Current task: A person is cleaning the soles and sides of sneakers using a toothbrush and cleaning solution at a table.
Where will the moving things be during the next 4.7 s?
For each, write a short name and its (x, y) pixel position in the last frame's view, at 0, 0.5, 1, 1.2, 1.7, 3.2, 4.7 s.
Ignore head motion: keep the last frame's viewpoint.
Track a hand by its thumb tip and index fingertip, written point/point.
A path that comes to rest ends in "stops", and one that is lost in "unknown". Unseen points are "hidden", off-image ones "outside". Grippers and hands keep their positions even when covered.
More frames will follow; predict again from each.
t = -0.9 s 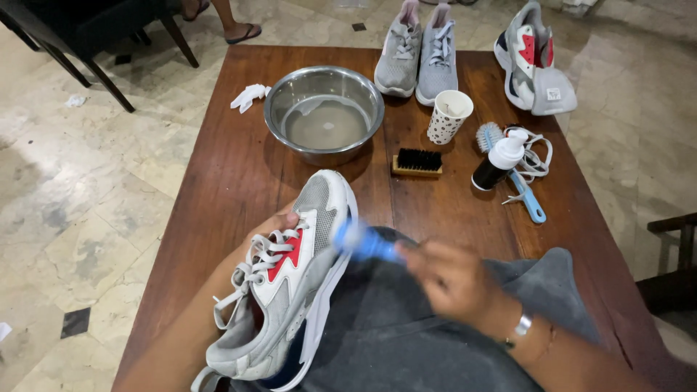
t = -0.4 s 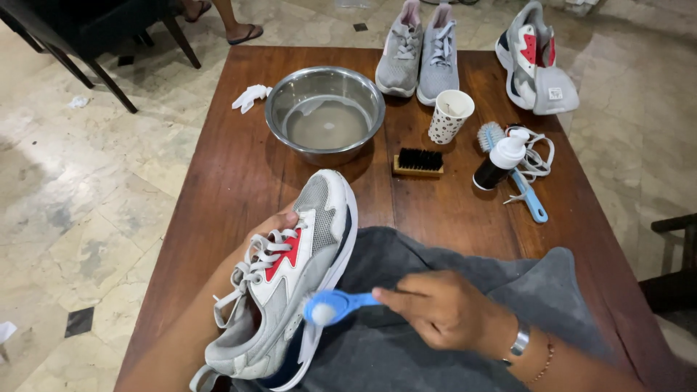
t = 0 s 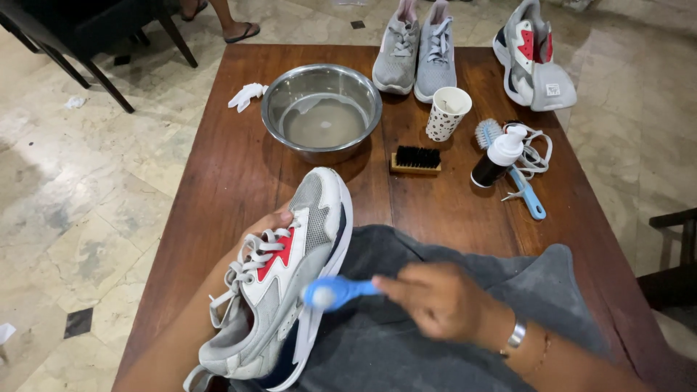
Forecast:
blue double-sided scrub brush: (368, 287) (399, 229) (369, 300) (391, 242) (383, 266) (364, 297) (383, 269)
right hand: (401, 290)/(375, 279) (416, 243)/(401, 229) (407, 302)/(376, 294) (421, 257)/(397, 238) (419, 277)/(391, 262) (396, 307)/(371, 291) (402, 281)/(384, 262)

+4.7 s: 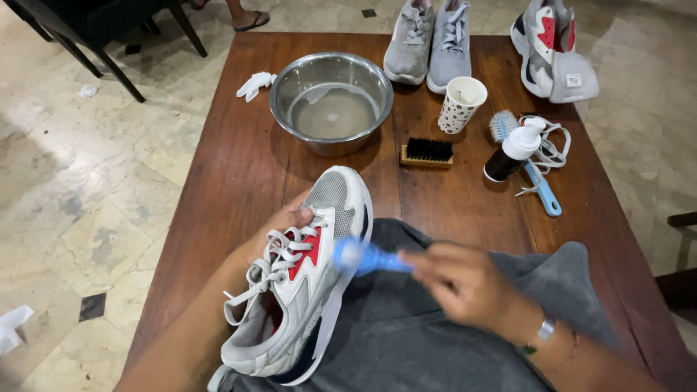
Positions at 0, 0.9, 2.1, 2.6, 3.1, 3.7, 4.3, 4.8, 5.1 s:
gray, white and red laced sneaker: (302, 278) (295, 280) (293, 279) (294, 278) (295, 276) (282, 276) (295, 282) stops
blue double-sided scrub brush: (396, 262) (419, 218) (417, 225) (405, 272) (408, 263) (444, 225) (421, 213) (397, 284) (406, 270)
left hand: (313, 213)/(338, 193) (311, 216)/(331, 190) (309, 214)/(327, 190) (311, 209)/(326, 189) (311, 210)/(328, 188) (293, 209)/(310, 212) (290, 218)/(309, 219) (301, 215)/(321, 213) (304, 218)/(326, 212)
right hand: (415, 274)/(398, 255) (434, 234)/(423, 220) (431, 239)/(422, 226) (419, 274)/(405, 267) (421, 264)/(410, 254) (447, 249)/(439, 237) (420, 232)/(414, 211) (402, 289)/(393, 283) (413, 275)/(412, 286)

